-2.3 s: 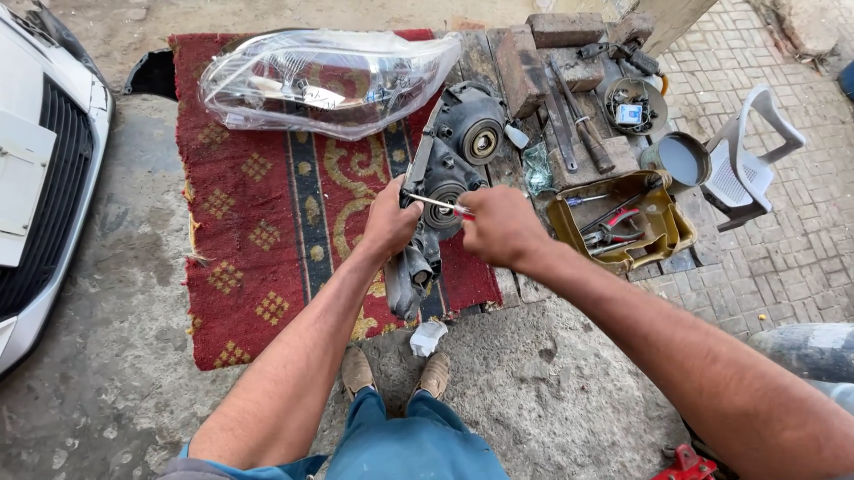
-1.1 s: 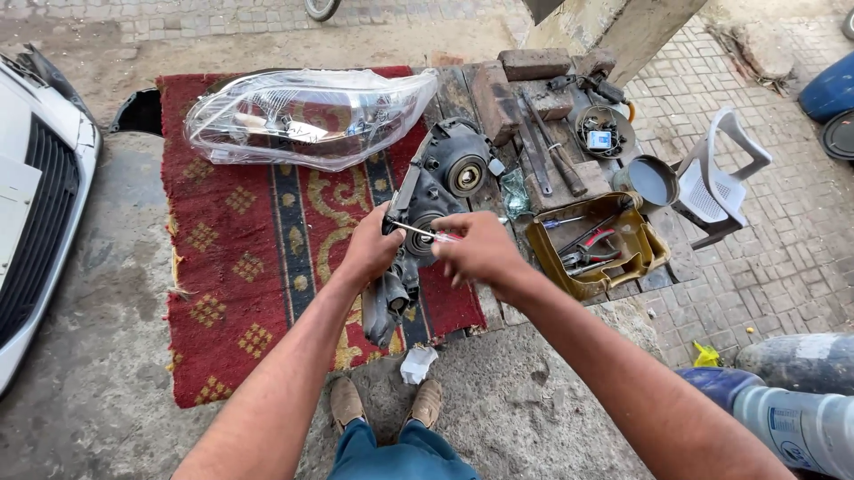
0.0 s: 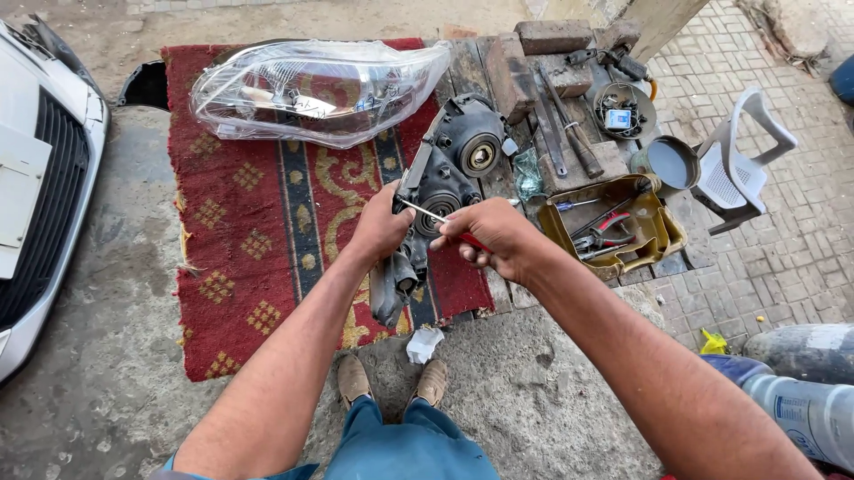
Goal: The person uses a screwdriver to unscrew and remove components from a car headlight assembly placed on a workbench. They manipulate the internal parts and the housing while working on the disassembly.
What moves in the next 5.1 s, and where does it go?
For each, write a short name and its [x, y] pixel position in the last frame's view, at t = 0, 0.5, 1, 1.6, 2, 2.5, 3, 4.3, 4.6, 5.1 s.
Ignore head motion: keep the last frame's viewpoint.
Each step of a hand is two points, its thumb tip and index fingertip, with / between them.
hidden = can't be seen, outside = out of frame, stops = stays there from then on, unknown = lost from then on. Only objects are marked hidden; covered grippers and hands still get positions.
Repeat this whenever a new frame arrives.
right hand: [443, 229]/[438, 231] [442, 234]/[440, 226] [465, 233]/[448, 221] [451, 239]/[439, 216] [468, 239]/[450, 224] [453, 232]/[439, 212] [454, 236]/[446, 213] [447, 225]/[447, 214] [450, 240]/[447, 241] [454, 225]/[452, 220]

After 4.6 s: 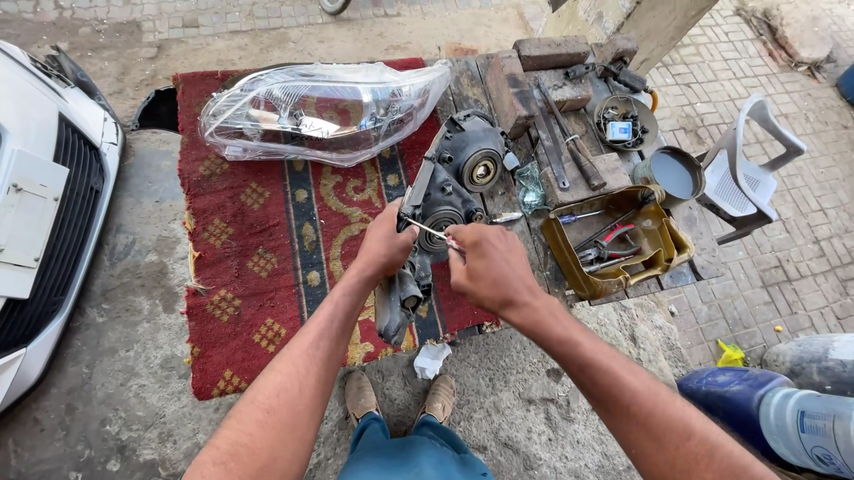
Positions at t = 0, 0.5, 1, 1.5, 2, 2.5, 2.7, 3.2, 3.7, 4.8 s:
right hand: [451, 255]/[448, 256] [454, 240]/[452, 236] [459, 249]/[449, 226] [453, 236]/[448, 226] [461, 232]/[452, 236] [464, 232]/[451, 249] [456, 235]/[449, 229] [459, 243]/[448, 226] [451, 228]/[449, 224] [441, 233]/[435, 227]

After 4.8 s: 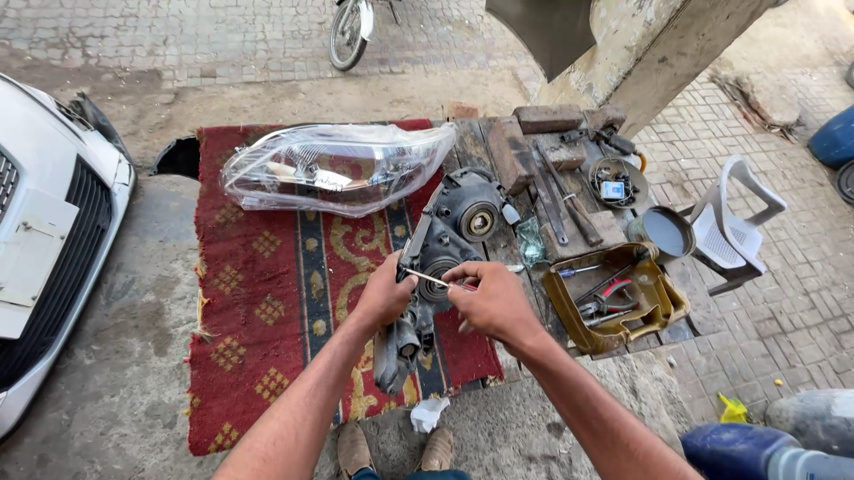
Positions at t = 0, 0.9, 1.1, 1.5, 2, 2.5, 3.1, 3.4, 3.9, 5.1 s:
red-handled screwdriver: [448, 285] [465, 266] [446, 264] [423, 261] [410, 254] stops
left hand: [420, 277]/[408, 250] [421, 276]/[408, 250] [421, 277]/[407, 249] [418, 270]/[413, 250] [417, 273]/[415, 248] [416, 273]/[416, 246] [415, 277]/[413, 249] [418, 278]/[416, 250] [414, 276]/[412, 258] [411, 280]/[404, 267]
right hand: [451, 292]/[444, 285] [458, 277]/[469, 263] [424, 275]/[429, 278] [407, 264]/[411, 275] [402, 267]/[412, 278] [401, 267]/[410, 276] [404, 270]/[407, 283] [406, 270]/[410, 279] stops

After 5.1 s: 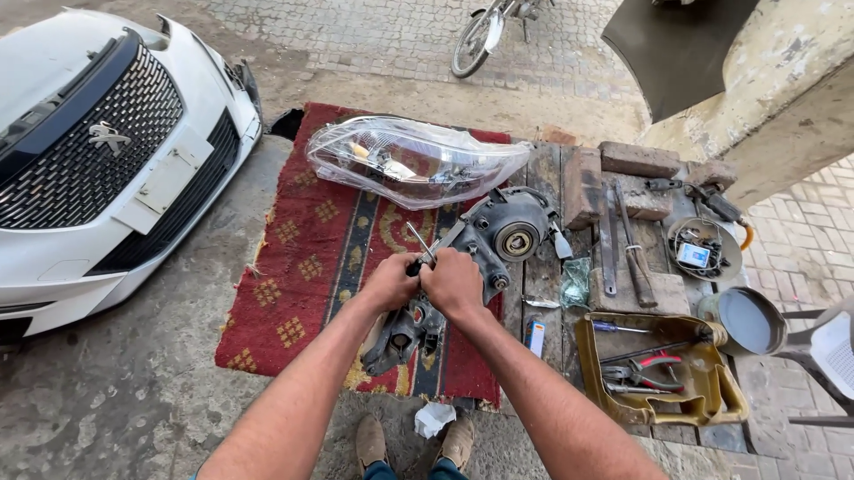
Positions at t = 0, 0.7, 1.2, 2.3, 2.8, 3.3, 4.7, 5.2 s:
black headlight housing: [462, 276] [460, 280] [450, 268] [443, 271] [444, 267] [441, 266] [438, 144] [420, 223]
red-handled screwdriver: [431, 255] [435, 251] [566, 240] [518, 268] [506, 279] [506, 279] [491, 177] [455, 206]
left hand: [429, 277]/[428, 265] [430, 276]/[431, 268] [420, 264]/[418, 247] [416, 266]/[407, 244] [391, 276]/[389, 255] [388, 274]/[386, 258] [378, 88]/[404, 80] [337, 141]/[360, 171]
right hand: [421, 269]/[430, 278] [427, 269]/[432, 276] [550, 247]/[551, 254] [501, 252]/[507, 267] [487, 280]/[495, 266] [486, 272]/[499, 272] [471, 165]/[499, 115] [454, 210]/[448, 167]

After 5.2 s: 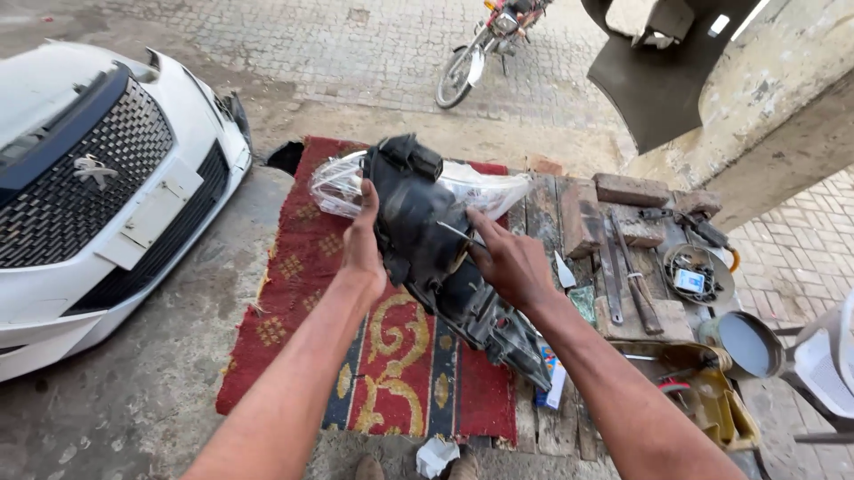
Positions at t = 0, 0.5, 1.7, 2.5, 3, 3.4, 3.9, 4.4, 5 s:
black headlight housing: [440, 260] [423, 301] [407, 338] [396, 337] [393, 334] stops
red-handled screwdriver: [474, 243] [547, 311] [539, 344] [490, 303] [466, 302] [463, 303] [467, 307] [463, 305] [451, 301]
left hand: [364, 183]/[377, 209] [325, 220]/[349, 244] [432, 350]/[414, 291] stops
right hand: [473, 247]/[466, 206] [534, 317]/[537, 322] [521, 365]/[526, 350] [485, 315]/[489, 306] [462, 308]/[462, 300] [457, 312]/[458, 301] [459, 312]/[461, 301] [456, 307]/[459, 306] [453, 309]/[458, 310]

